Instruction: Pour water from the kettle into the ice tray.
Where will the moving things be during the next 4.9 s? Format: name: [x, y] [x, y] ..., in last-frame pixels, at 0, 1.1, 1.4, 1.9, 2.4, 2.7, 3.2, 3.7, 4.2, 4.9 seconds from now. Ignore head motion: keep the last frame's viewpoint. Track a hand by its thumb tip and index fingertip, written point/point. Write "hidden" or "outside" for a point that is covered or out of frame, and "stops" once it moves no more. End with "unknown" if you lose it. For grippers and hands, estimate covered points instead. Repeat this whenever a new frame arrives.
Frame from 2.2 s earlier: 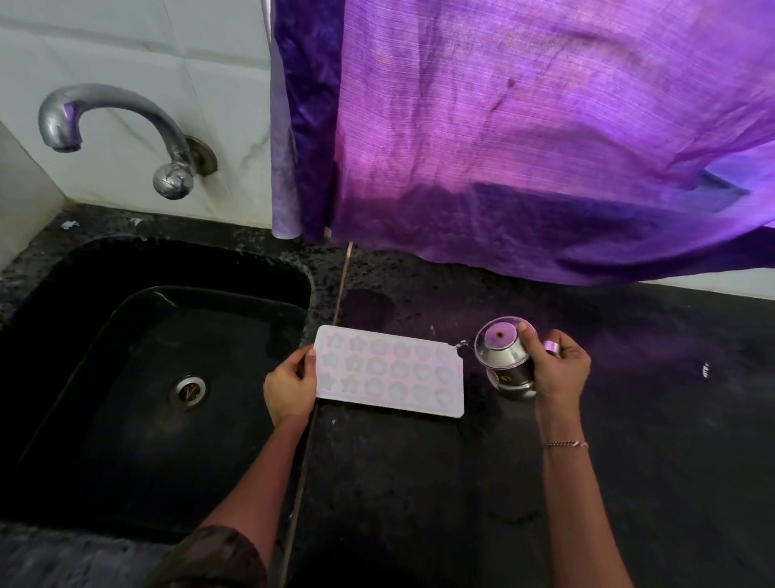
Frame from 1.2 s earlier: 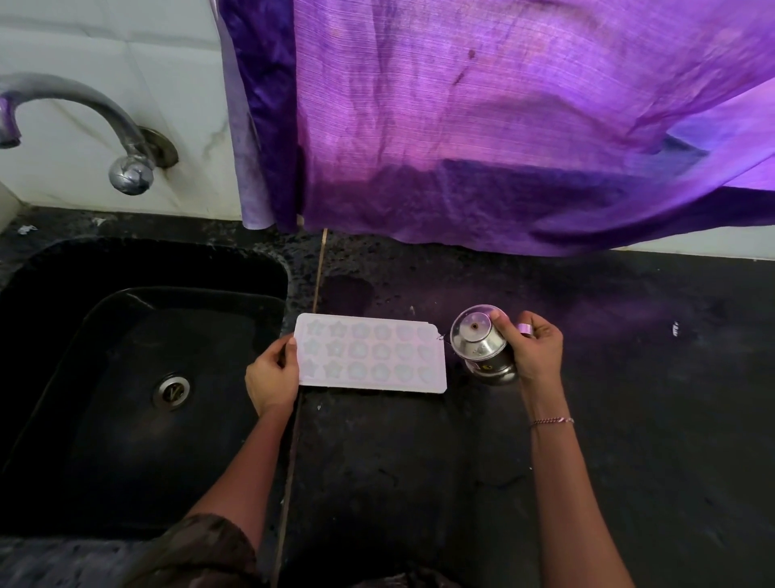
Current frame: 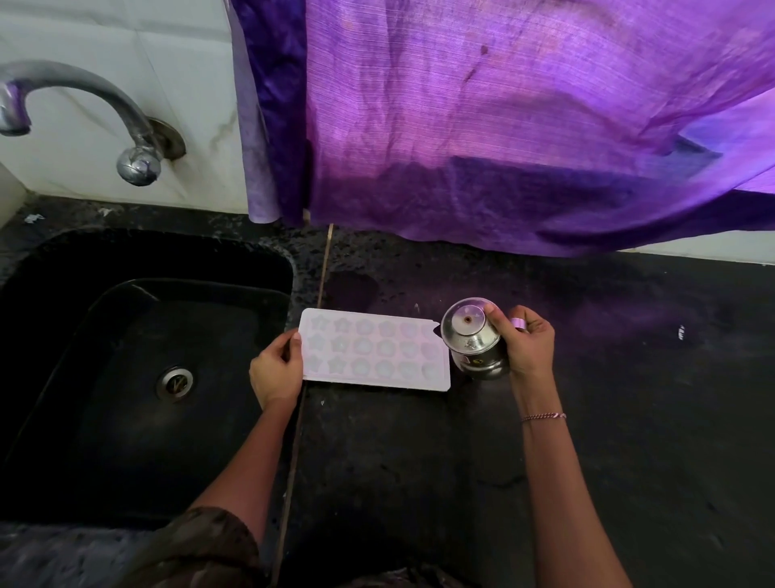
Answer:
small steel kettle: [473, 337] [466, 331] [466, 326] [451, 328] [441, 330] [444, 329] [440, 322] [417, 324] [414, 323] [419, 316]
right hand: [483, 309]/[516, 332] [477, 303]/[509, 324] [479, 297]/[510, 321] [462, 297]/[493, 319] [444, 300]/[476, 323] [449, 298]/[481, 321] [453, 289]/[485, 314] [423, 291]/[457, 316] [417, 290]/[444, 317] [432, 283]/[460, 308]

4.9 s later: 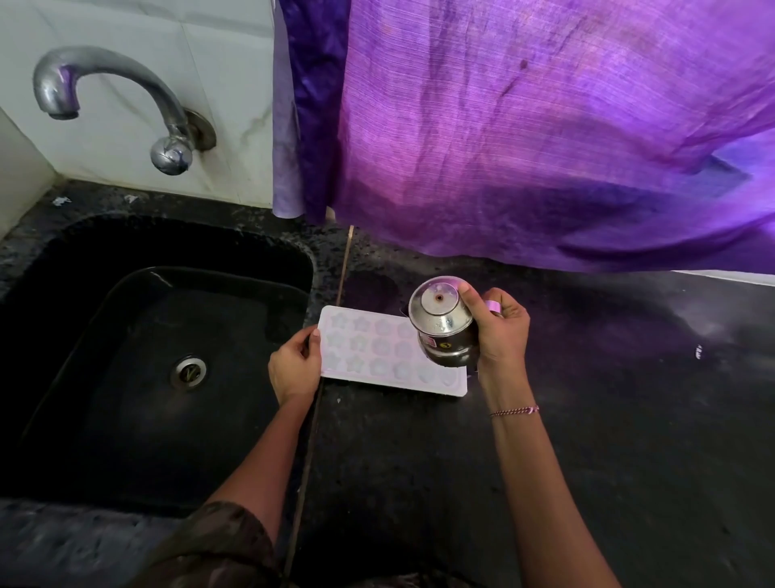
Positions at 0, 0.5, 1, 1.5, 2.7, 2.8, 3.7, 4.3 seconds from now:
small steel kettle: [444, 320] [429, 314] [423, 311] [431, 306] [387, 302] [389, 300] [384, 317] [385, 320]
right hand: [459, 288]/[487, 315] [438, 281]/[471, 311] [429, 279]/[463, 305] [446, 271]/[477, 300] [389, 266]/[427, 292] [393, 266]/[431, 291] [389, 284]/[427, 308] [382, 286]/[424, 312]

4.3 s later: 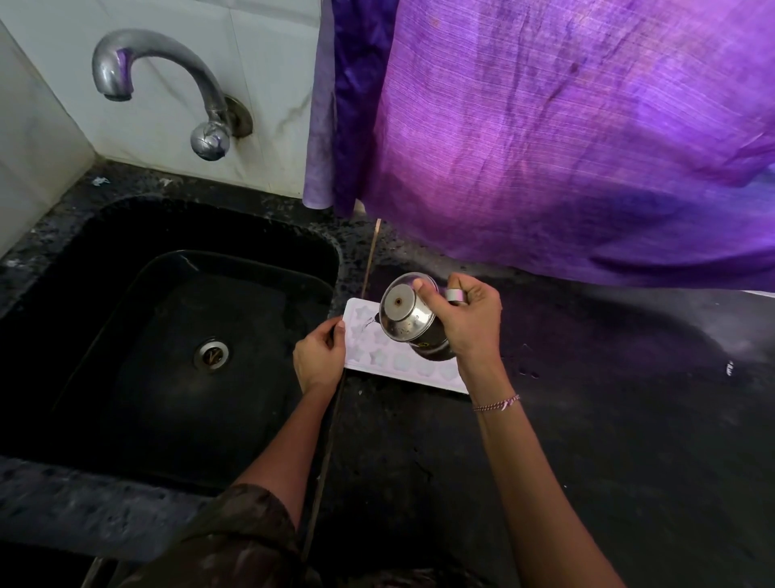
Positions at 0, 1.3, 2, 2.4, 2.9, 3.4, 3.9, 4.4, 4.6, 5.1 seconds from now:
small steel kettle: [417, 315] [443, 330] [457, 332] [459, 333] [456, 340] [460, 345] [469, 345] [478, 341] [483, 338] [489, 342]
right hand: [416, 281]/[457, 310] [444, 294]/[484, 325] [472, 295]/[507, 330] [475, 297]/[509, 333] [467, 304]/[503, 339] [465, 309]/[504, 343] [474, 308]/[512, 344] [489, 304]/[527, 341] [503, 302]/[536, 340] [505, 305]/[540, 342]

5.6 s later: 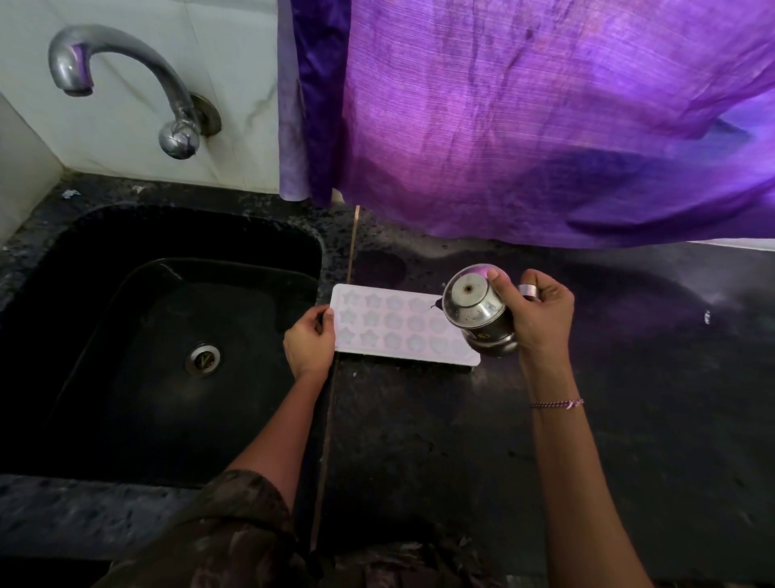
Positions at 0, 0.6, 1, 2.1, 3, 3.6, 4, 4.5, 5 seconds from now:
small steel kettle: [480, 307] [489, 310] [499, 307] [511, 317] [532, 323] [532, 331] [531, 332] [528, 328] [493, 316]
right hand: [490, 273]/[527, 303] [495, 275]/[530, 306] [515, 271]/[548, 303] [514, 285]/[558, 313] [549, 290]/[582, 321] [535, 299]/[568, 331] [532, 301]/[571, 329] [537, 297]/[571, 329] [509, 286]/[538, 310]

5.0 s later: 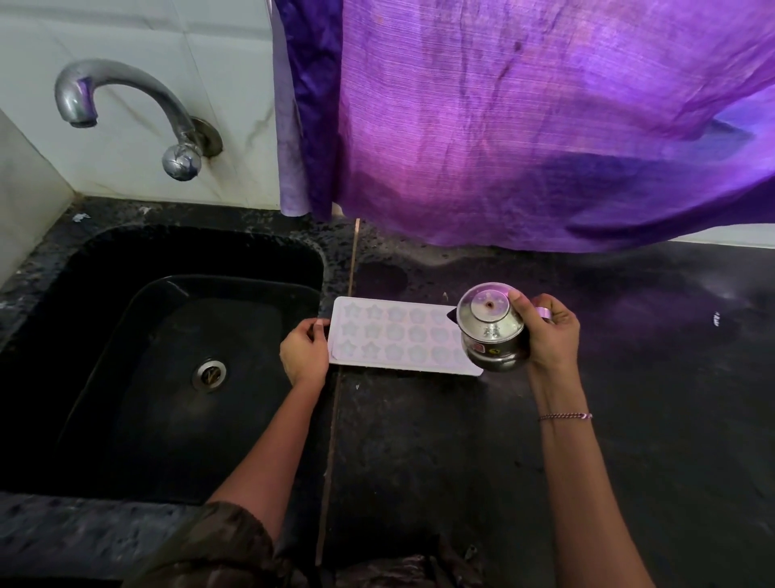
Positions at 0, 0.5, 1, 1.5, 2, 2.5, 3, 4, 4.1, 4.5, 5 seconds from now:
small steel kettle: [493, 325] [435, 311] [411, 273] [386, 251] [387, 257] stops
white ice tray: [404, 336] [403, 336] [403, 336] [403, 336] [403, 336] [403, 336] [403, 336] [404, 336] [404, 336] [400, 331] [377, 342]
left hand: [315, 323]/[324, 320] [385, 286]/[411, 293] [393, 249]/[399, 248] [373, 232]/[380, 234] [372, 244]/[380, 242] [354, 243]/[359, 234] [320, 258]/[333, 257] [327, 316]/[328, 303] [331, 320]/[329, 304] [329, 324]/[320, 300] [297, 347]/[285, 321]
right hand: [507, 295]/[537, 319] [451, 283]/[477, 308] [429, 243]/[443, 263] [404, 230]/[403, 220] [403, 239]/[400, 230] [415, 239]/[407, 238] [492, 247]/[449, 249] [496, 328]/[481, 322] [486, 332]/[479, 324] [472, 336]/[476, 318] [451, 338]/[453, 319]

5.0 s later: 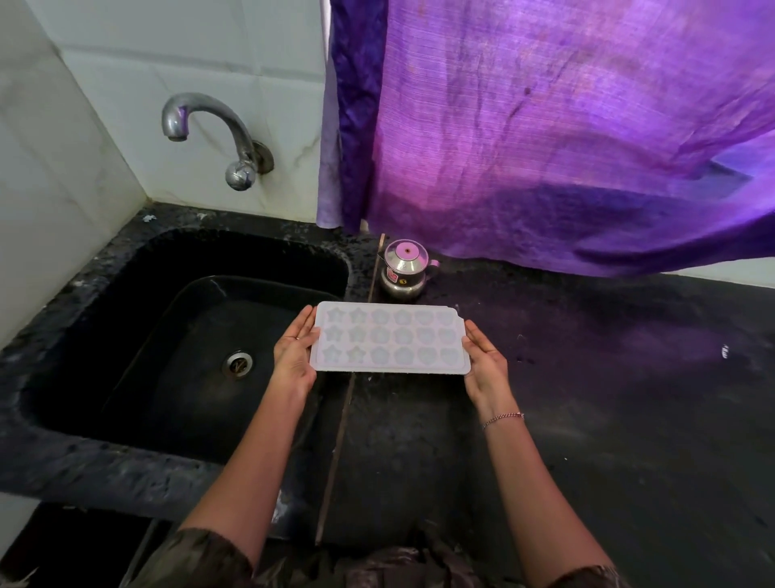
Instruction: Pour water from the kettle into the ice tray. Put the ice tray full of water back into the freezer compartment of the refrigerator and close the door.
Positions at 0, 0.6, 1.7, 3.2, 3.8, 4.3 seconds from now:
white ice tray: [390, 338] [334, 380] outside hidden hidden hidden
left hand: [319, 336]/[311, 314] [251, 404]/[235, 380] outside unknown
right hand: [458, 340]/[461, 324] [406, 363]/[405, 345] [250, 540]/[238, 519] outside unknown

